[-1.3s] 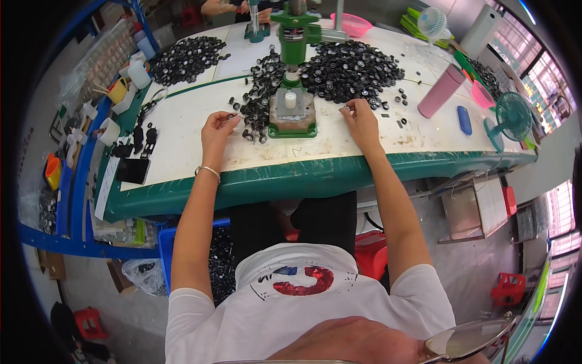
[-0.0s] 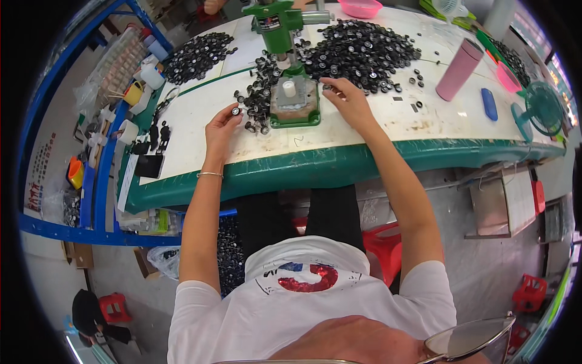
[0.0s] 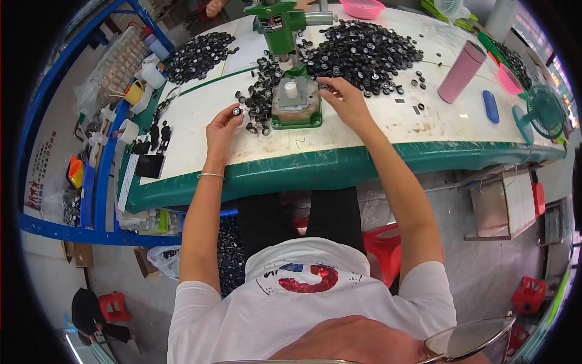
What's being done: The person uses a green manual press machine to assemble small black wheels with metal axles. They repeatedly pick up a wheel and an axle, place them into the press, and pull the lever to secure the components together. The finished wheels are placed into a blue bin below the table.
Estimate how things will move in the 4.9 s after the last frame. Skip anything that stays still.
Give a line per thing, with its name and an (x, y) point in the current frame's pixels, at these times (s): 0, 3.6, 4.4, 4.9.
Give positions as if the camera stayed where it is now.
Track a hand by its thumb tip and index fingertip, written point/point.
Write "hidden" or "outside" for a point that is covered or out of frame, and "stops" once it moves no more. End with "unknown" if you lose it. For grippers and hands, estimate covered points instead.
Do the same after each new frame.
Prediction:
metal press lever: (324, 5) hidden hidden outside
black wheel with metal axle: (236, 111) (240, 77) (227, 96) (260, 79)
black wheel with metal axle: hidden hidden (250, 95) (281, 72)
small black wheel: hidden hidden (368, 93) (354, 99)
left hand: (240, 118)/(238, 106) (246, 78)/(250, 76) (247, 88)/(248, 93) (278, 78)/(278, 74)

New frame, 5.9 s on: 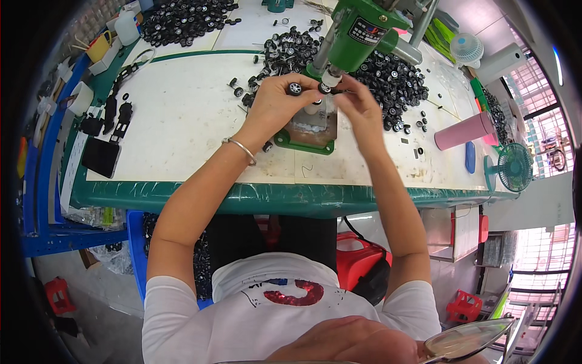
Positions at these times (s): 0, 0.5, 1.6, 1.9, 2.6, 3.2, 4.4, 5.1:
metal press lever: (425, 22) (423, 18) (438, 45) hidden hidden (419, 27) (419, 27) (430, 43)
black wheel with metal axle: (295, 88) (299, 87) (303, 90) (271, 70) (257, 144) (264, 115) hidden hidden
black wheel with metal axle: (325, 87) (324, 87) (327, 90) (285, 67) hidden hidden hidden hidden
black wheel with metal axle: hidden hidden hidden hidden (274, 146) (292, 83) (324, 88) (324, 92)
small black wheel: hidden hidden hidden hidden hidden (380, 110) (316, 102) (316, 102)
left hand: (319, 98)/(316, 93) (329, 95)/(327, 91) (328, 97)/(327, 86) (295, 73)/(299, 72) (265, 149)/(271, 139) (289, 90)/(292, 79) (327, 92)/(324, 88) (325, 99)/(322, 94)
right hand: (336, 99)/(343, 78) outside (510, 28)/(505, 44) unknown

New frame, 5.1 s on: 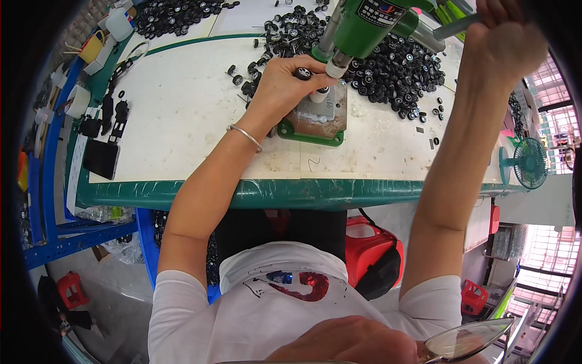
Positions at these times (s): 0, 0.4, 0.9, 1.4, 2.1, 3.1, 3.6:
metal press lever: (457, 26) (461, 32) (448, 8) stops
bunch of black wheel and axle assemblies: (303, 74) (303, 74) (302, 66) (229, 107) (229, 85) (284, 73) (309, 72)
black wheel with metal axle: hidden hidden hidden hidden (259, 84) (315, 68) (338, 75)
small black wheel: hidden hidden hidden hidden (400, 108) (326, 84) (327, 89)
left hand: (332, 84)/(329, 79) (332, 83)/(330, 65) (323, 72)/(325, 57) (260, 105)/(258, 102) (261, 99)/(261, 84) (315, 77)/(310, 76) (337, 81)/(330, 80)

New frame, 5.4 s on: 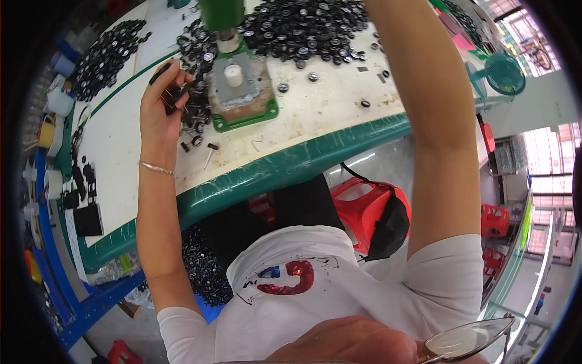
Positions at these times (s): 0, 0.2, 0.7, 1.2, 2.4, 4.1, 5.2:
bunch of black wheel and axle assemblies: (169, 87) (157, 133) (207, 140) (211, 140) (214, 62) (208, 70) (132, 184)
small black wheel: hidden (362, 106) (349, 91) (231, 68) (236, 72) (236, 72) hidden
left hand: (176, 65)/(183, 62) (177, 114)/(181, 107) (215, 147)/(209, 142) (219, 146)/(214, 139) (245, 59)/(239, 56) (239, 65)/(237, 63) (146, 176)/(147, 168)

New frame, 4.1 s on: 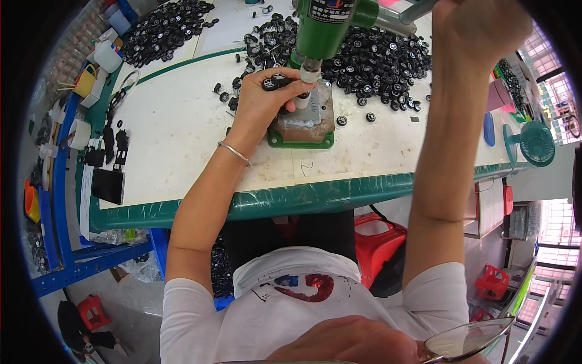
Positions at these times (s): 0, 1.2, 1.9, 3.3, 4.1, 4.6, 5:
metal press lever: (418, 11) outside hidden outside (419, 1) (425, 8) outside
bunch of black wheel and axle assemblies: (275, 82) (172, 172) hidden hidden hidden hidden hidden
black wheel with metal axle: hidden hidden (246, 141) (315, 72) (315, 77) (308, 84) (301, 67)
small black wheel: (342, 120) (342, 120) (342, 120) (342, 120) (342, 120) (342, 120) (303, 89)
left hand: (307, 86)/(304, 83) (189, 169)/(192, 160) (243, 153)/(245, 139) (315, 82)/(314, 76) (315, 81)/(314, 74) (309, 87)/(308, 80) (303, 80)/(301, 62)

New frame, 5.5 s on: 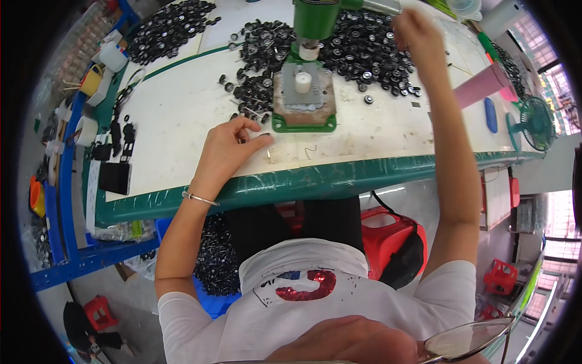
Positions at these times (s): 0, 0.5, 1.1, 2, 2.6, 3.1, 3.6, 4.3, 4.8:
black wheel with metal axle: (242, 138) (258, 117) (255, 82) hidden hidden hidden hidden (286, 68) (282, 71)
black wheel with metal axle: (266, 136) (277, 122) (274, 68) (284, 61) hidden hidden hidden (312, 63) (308, 66)
small black wheel: (368, 99) (361, 99) (336, 75) (303, 76) hidden hidden hidden (306, 79) (306, 79)
left hand: (264, 140)/(257, 135) (272, 127)/(270, 119) (280, 75)/(280, 61) (287, 73)/(283, 66) (316, 68)/(313, 62) (321, 63)/(318, 57) (315, 64)/(314, 60) (311, 70)/(311, 64) (309, 71)/(308, 66)
right hand: (396, 19)/(391, 23) (364, 95)/(362, 91) (338, 82)/(337, 70) (305, 71)/(299, 71) (316, 66)/(313, 73) (322, 74)/(316, 64) (350, 54)/(347, 46) unknown

